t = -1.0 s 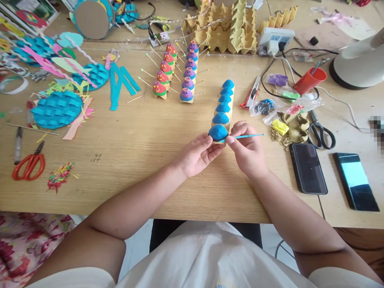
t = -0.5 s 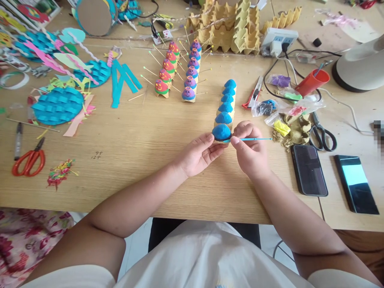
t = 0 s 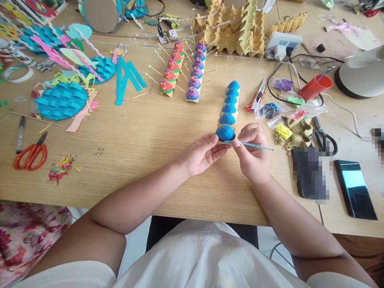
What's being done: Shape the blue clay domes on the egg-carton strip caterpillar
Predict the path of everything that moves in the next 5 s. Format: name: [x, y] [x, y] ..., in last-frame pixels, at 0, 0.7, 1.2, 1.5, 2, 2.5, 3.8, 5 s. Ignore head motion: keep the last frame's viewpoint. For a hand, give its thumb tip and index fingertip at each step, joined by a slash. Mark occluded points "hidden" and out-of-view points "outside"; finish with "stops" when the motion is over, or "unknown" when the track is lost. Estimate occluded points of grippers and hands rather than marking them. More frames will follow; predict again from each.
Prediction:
thin blue sculpting tool: [252, 146] [248, 149] [249, 151] [246, 156] [256, 152] [245, 151] [243, 150] [244, 147]
left hand: [220, 133]/[222, 136] [220, 134]/[223, 138] [221, 132]/[222, 140] [223, 133]/[224, 140] [220, 132]/[221, 141] [216, 131]/[220, 142] [222, 135]/[218, 149] [221, 137]/[215, 152]
right hand: [232, 140]/[238, 146] [229, 144]/[237, 149] [228, 143]/[237, 149] [227, 146]/[235, 151] [233, 143]/[240, 147] [224, 148]/[230, 150] [223, 147]/[230, 150] [226, 144]/[233, 147]

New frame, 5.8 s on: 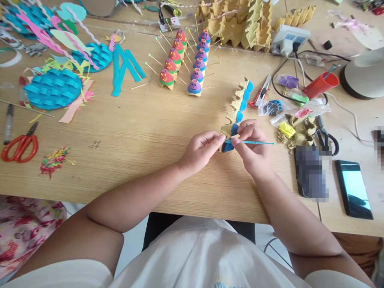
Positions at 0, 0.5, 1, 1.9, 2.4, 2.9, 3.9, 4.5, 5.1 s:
thin blue sculpting tool: [251, 142] [250, 142] [255, 140] [254, 140] [247, 150] [247, 148] [247, 147] [249, 144] [254, 143]
left hand: [226, 134]/[218, 150] [227, 135]/[219, 150] [228, 134]/[219, 150] [225, 131]/[221, 145] [224, 130]/[220, 145] [224, 130]/[223, 143] [225, 131]/[223, 144] [225, 132]/[222, 147] [223, 130]/[222, 143]
right hand: [232, 139]/[239, 144] [232, 139]/[239, 144] [235, 137]/[242, 142] [237, 136]/[244, 141] [222, 150]/[233, 149] [226, 146]/[234, 148] [228, 143]/[235, 147] [230, 140]/[237, 145] [235, 139]/[240, 142]

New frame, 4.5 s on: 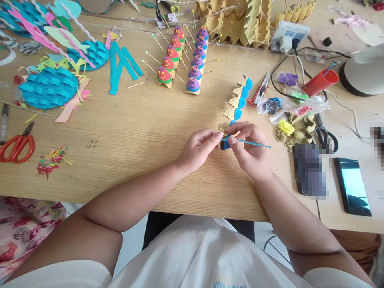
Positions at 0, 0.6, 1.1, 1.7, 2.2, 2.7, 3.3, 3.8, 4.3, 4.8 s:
left hand: [224, 131]/[221, 145] [221, 128]/[221, 142] [217, 123]/[219, 138] [221, 126]/[219, 141] [222, 127]/[221, 141] [225, 129]/[222, 143] [225, 130]/[222, 144] [225, 131]/[221, 146] [226, 132]/[221, 148] [212, 115]/[216, 130]
right hand: [228, 139]/[236, 143] [233, 137]/[239, 140] [219, 151]/[230, 145] [217, 153]/[230, 145] [218, 151]/[230, 145] [221, 148]/[230, 145] [224, 144]/[231, 143] [226, 142]/[233, 144] [229, 138]/[237, 143] [231, 141]/[239, 142]

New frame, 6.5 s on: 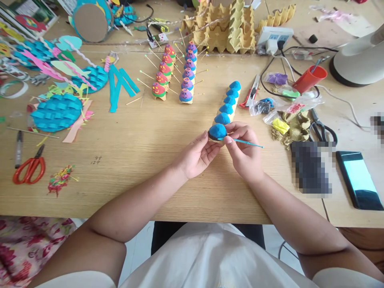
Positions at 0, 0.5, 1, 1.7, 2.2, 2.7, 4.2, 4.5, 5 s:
egg-carton strip with blue clay domes: [226, 110] [226, 110] [228, 111] [228, 111] [228, 111] [224, 109] [216, 107] stops
thin blue sculpting tool: [244, 142] [252, 136] [244, 139] [254, 131] [232, 128] stops
left hand: [209, 128]/[216, 133] [206, 129]/[213, 132] [206, 132]/[215, 132] [204, 130]/[212, 130] [208, 125]/[210, 132] [209, 124]/[208, 137] [217, 131]/[216, 137] [220, 136]/[217, 138] [217, 134]/[215, 139]
right hand: [224, 139]/[230, 141] [236, 133]/[239, 137] [226, 137]/[230, 140] [238, 127]/[244, 133] [233, 142]/[243, 132] [217, 143]/[218, 142] [217, 138]/[224, 141] stops

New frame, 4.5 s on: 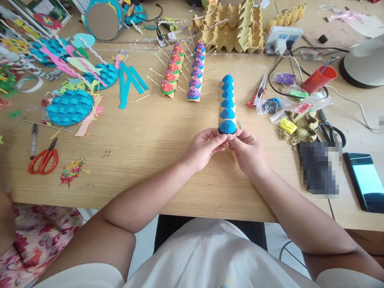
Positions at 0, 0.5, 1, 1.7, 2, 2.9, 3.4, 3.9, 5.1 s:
left hand: [228, 133]/[225, 136] [226, 131]/[223, 137] [225, 128]/[221, 136] [220, 123]/[218, 134] [217, 122]/[217, 136] [227, 129]/[221, 139] [225, 128]/[221, 137] [225, 127]/[219, 137] [225, 129]/[223, 134]
right hand: [226, 135]/[231, 140] [228, 135]/[231, 139] [229, 134]/[230, 139] [226, 135]/[230, 140] [226, 135]/[230, 141] [225, 135]/[230, 140] [231, 131]/[231, 138] [236, 128]/[232, 136] [231, 131]/[230, 137]

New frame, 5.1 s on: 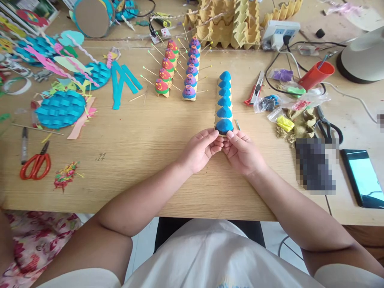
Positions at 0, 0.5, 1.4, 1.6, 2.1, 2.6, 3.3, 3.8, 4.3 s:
egg-carton strip with blue clay domes: [224, 103] [226, 103] [228, 104] [229, 104] [231, 103] [232, 101] [225, 104] stops
left hand: [222, 129]/[220, 133] [219, 133]/[215, 135] [216, 134]/[217, 136] [216, 135]/[217, 137] [217, 133]/[215, 138] [223, 137]/[217, 137] [223, 130]/[217, 137] [219, 126]/[217, 134] [221, 127]/[219, 133]
right hand: [228, 131]/[227, 137] [229, 129]/[233, 135] [227, 132]/[231, 137] [226, 132]/[230, 137] [232, 127]/[235, 133] [238, 123]/[241, 132] [227, 134]/[229, 140] [232, 129]/[228, 137] [224, 134]/[226, 138]

